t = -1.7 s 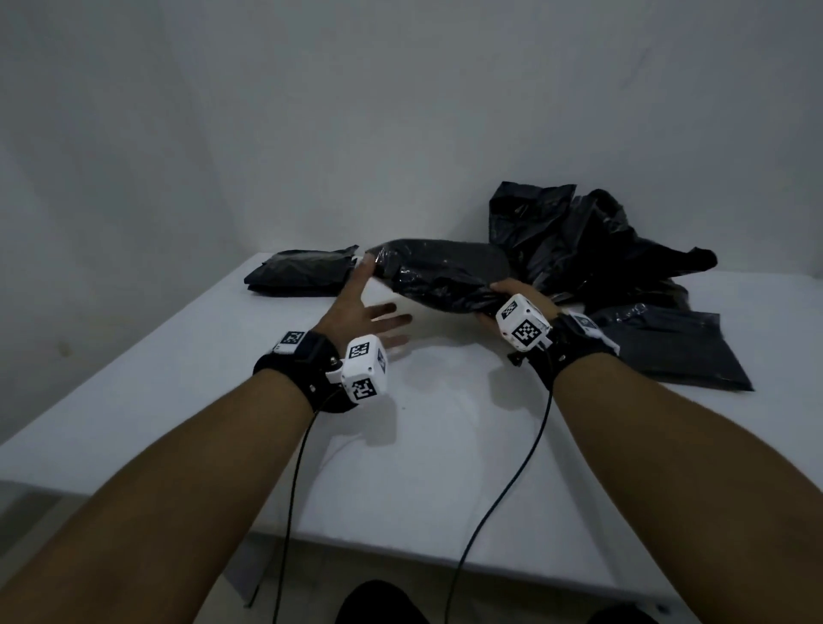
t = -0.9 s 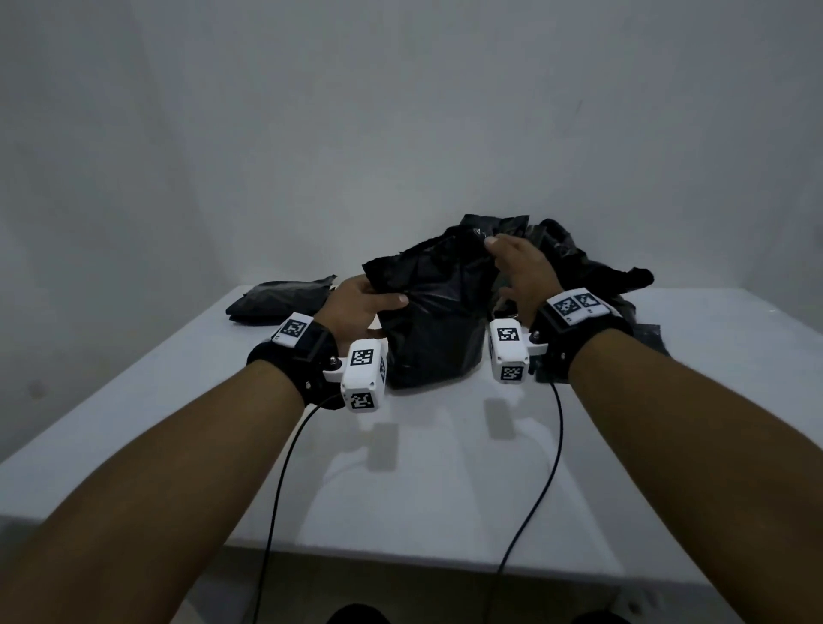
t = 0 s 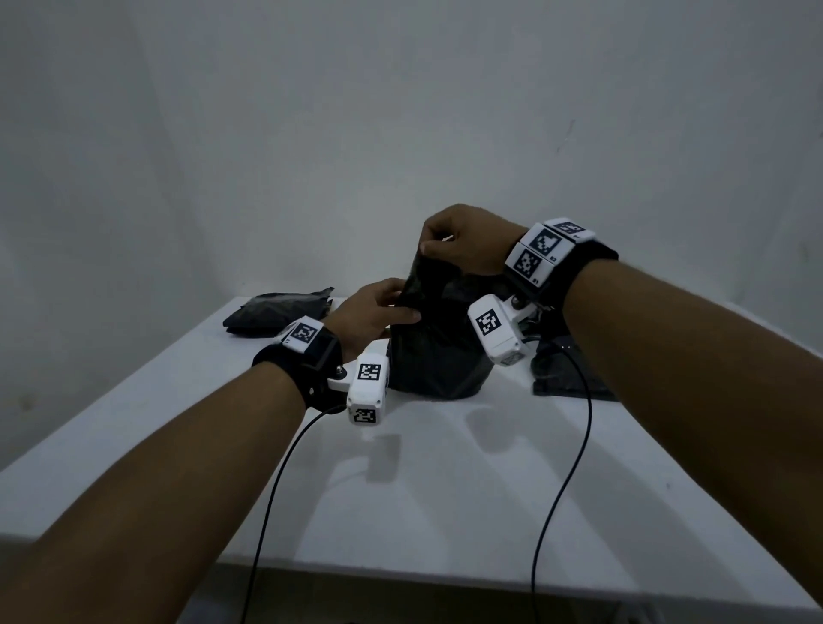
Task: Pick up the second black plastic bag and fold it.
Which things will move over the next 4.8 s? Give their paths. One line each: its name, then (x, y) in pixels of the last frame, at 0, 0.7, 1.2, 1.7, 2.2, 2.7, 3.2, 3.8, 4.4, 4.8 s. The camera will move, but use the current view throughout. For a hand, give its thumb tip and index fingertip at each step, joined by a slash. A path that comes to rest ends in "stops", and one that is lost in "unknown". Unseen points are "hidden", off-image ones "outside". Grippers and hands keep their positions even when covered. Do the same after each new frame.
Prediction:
filled black plastic bag: (437, 329) (445, 324) (439, 328) (442, 327) (444, 325) (440, 321) (428, 273) (438, 312) (430, 324) (437, 335)
left hand: (416, 318)/(422, 293) (410, 361)/(417, 336) (417, 353)/(416, 331) (403, 374)/(408, 350) (371, 351)/(387, 357) (414, 345)/(414, 329) (416, 317)/(415, 312) (441, 212)/(415, 243) (421, 227)/(421, 242) (453, 240)/(451, 251)
right hand: (426, 243)/(429, 255) (451, 215)/(433, 210) (419, 237)/(437, 227) (436, 237)/(432, 231) (447, 230)/(458, 232) (433, 217)/(442, 215) (460, 341)/(461, 316) (470, 363)/(478, 328) (490, 355)/(487, 335) (461, 342)/(457, 304)

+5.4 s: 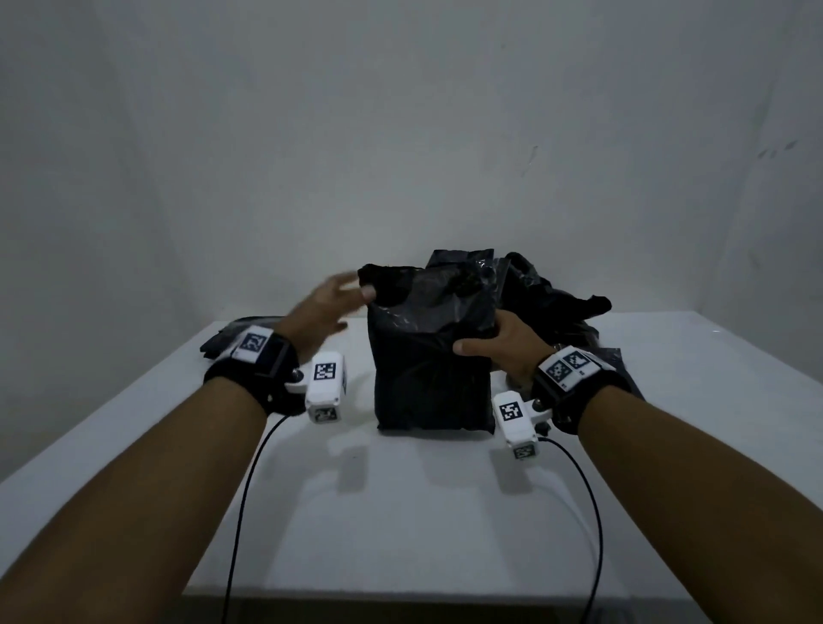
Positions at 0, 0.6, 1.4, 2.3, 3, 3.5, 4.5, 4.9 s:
filled black plastic bag: (431, 347) (427, 356) (425, 355) (428, 368) (421, 371) (422, 374) stops
left hand: (380, 285)/(367, 275) (381, 317)/(386, 313) (393, 328)/(398, 315) (390, 322)/(393, 315) (338, 288)/(351, 314) (369, 296)/(367, 316) (367, 349)/(368, 322) (368, 349)/(370, 327)
right hand: (451, 348)/(452, 329) (480, 302)/(471, 307) (462, 315)/(462, 310) (491, 274)/(479, 319) (473, 323)/(460, 313) (469, 331)/(459, 317) (473, 350)/(477, 328) (469, 352)/(471, 333)

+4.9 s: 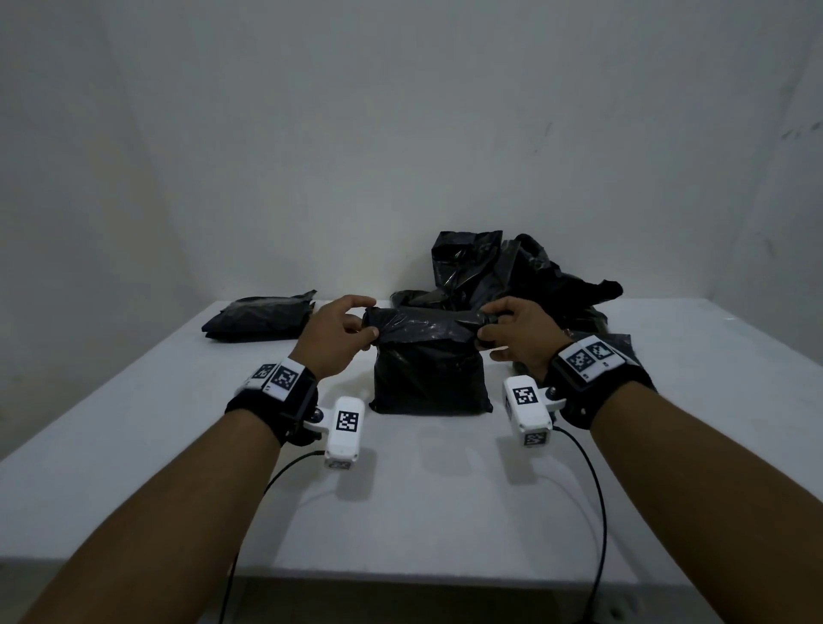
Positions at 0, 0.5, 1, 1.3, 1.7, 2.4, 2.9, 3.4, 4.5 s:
filled black plastic bag: (430, 362) (430, 360) (430, 354) (430, 355) (432, 357) (442, 357) (441, 341) (463, 298) (470, 327)
left hand: (375, 330)/(377, 308) (376, 303)/(379, 302) (373, 309)/(377, 292) (373, 301)/(373, 300) (374, 309)/(371, 305) (425, 324)/(455, 312) (419, 301)/(442, 285) (420, 292)/(434, 243) (435, 389)/(445, 258)
right hand: (478, 335)/(481, 316) (483, 298)/(477, 293) (484, 304)/(481, 292) (483, 302)/(486, 296) (484, 298)/(492, 299) (476, 283)/(477, 278) (492, 329)/(477, 320) (496, 302)/(467, 305) (509, 307)/(481, 313)

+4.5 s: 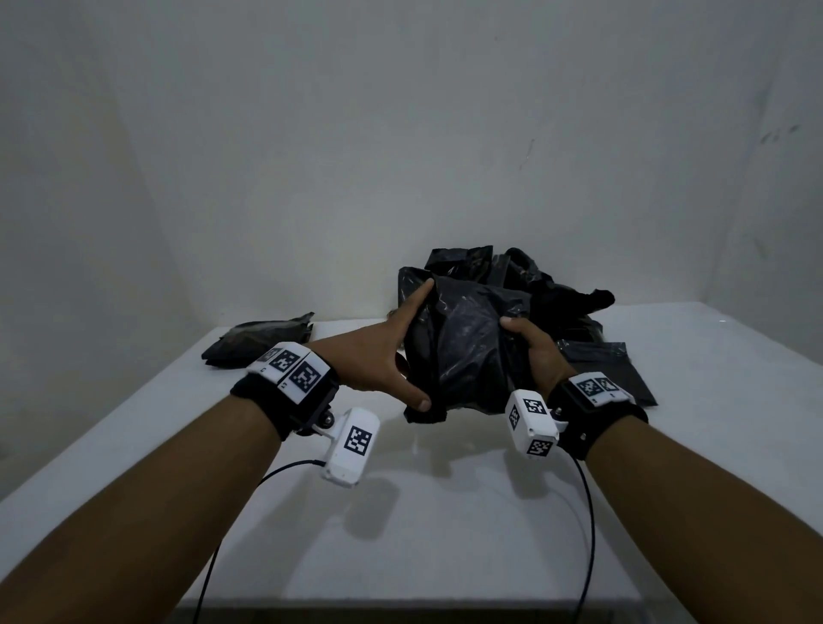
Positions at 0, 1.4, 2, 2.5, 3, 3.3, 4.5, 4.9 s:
filled black plastic bag: (460, 345) (469, 333) (457, 316) (446, 369) (444, 363) (445, 368) (445, 381) (443, 381)
left hand: (428, 409)/(432, 279) (439, 311)/(428, 305) (419, 308)/(415, 291) (415, 331)/(419, 326) (409, 326)/(410, 318) (408, 336)/(413, 320) (392, 353)/(396, 351) (394, 355)/(376, 340)
right hand: (498, 323)/(472, 329) (501, 323)/(482, 331) (488, 316)/(466, 320) (475, 290)/(468, 285) (483, 301)/(476, 298) (487, 326)/(479, 306) (500, 343)/(498, 321) (494, 342)/(489, 319)

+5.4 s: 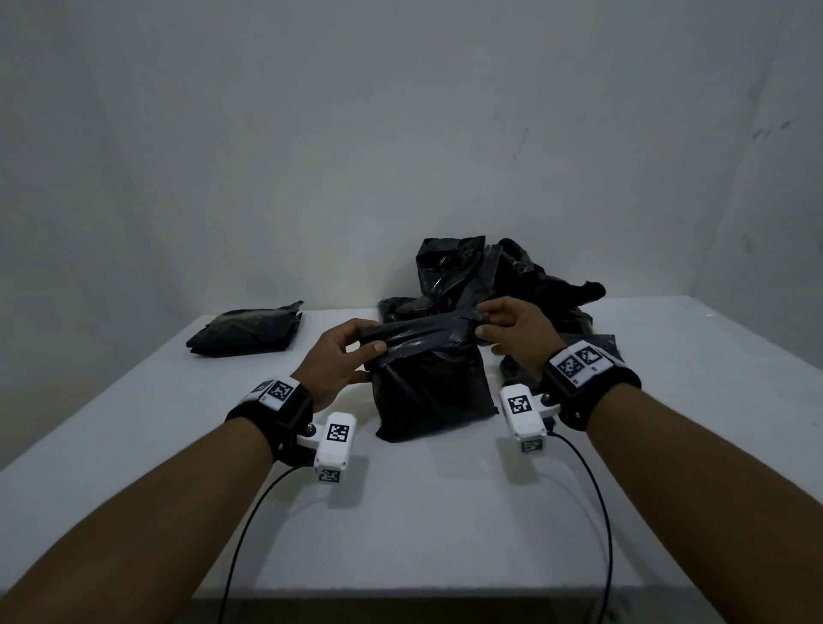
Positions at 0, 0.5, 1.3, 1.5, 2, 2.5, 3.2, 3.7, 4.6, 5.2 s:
filled black plastic bag: (430, 374) (425, 379) (440, 349) (446, 354) (449, 368) (465, 358) (590, 380) (799, 463) (806, 488) (800, 502)
left hand: (383, 345)/(386, 330) (391, 371)/(394, 324) (412, 360)/(394, 275) (418, 368)/(422, 294) (415, 402)/(434, 305) (431, 421)/(446, 296) (563, 448)/(569, 304) (741, 524)/(764, 378) (753, 546)/(773, 394) (735, 550)/(767, 400)
right hand: (475, 332)/(477, 315) (458, 328)/(465, 342) (465, 330)/(466, 316) (466, 334)/(462, 317) (464, 345)/(458, 322) (482, 337)/(476, 310) (618, 358)/(605, 336) outside outside outside

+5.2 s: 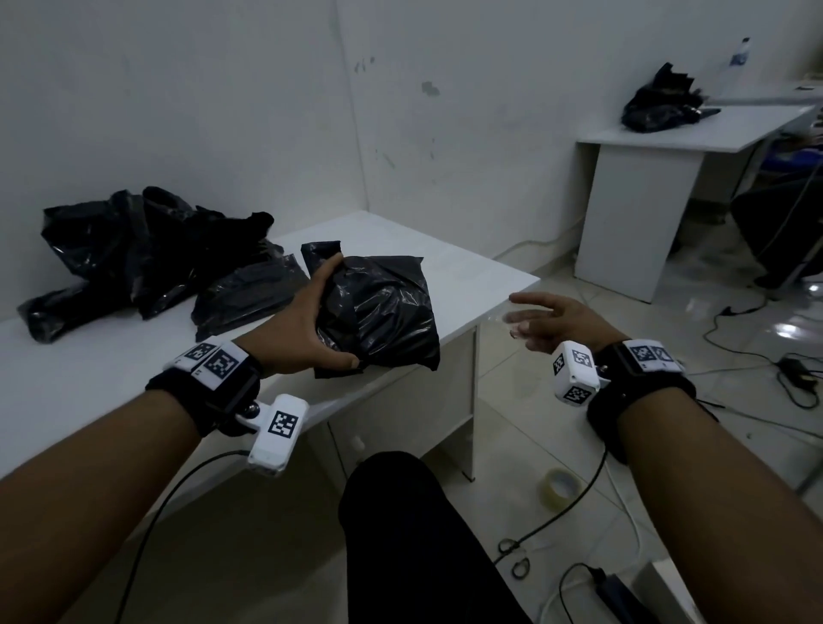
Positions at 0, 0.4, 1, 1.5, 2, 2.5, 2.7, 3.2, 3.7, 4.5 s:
filled black plastic bag: (375, 313) (340, 322) (223, 347) (167, 358) (166, 359) (163, 368) (161, 371) (165, 368) (172, 366) (180, 361)
strip of clear tape: hidden hidden (242, 304) (151, 321) (158, 314) (160, 317) (150, 331) (159, 338) (174, 341) (171, 339)
left hand: (354, 362)/(342, 254) (323, 376)/(305, 268) (211, 417)/(183, 286) (178, 423)/(100, 282) (187, 414)/(116, 284) (175, 387)/(127, 292) (176, 398)/(126, 290) (178, 398)/(125, 285) (191, 393)/(132, 286) (189, 385)/(135, 289)
right hand: (520, 331)/(510, 301) (490, 314)/(481, 296) (243, 286)/(228, 241) (145, 310)/(133, 245) (152, 310)/(136, 231) (159, 333)/(152, 257) (152, 343)/(142, 267) (170, 361)/(160, 292) (168, 349)/(155, 296) (172, 328)/(187, 304)

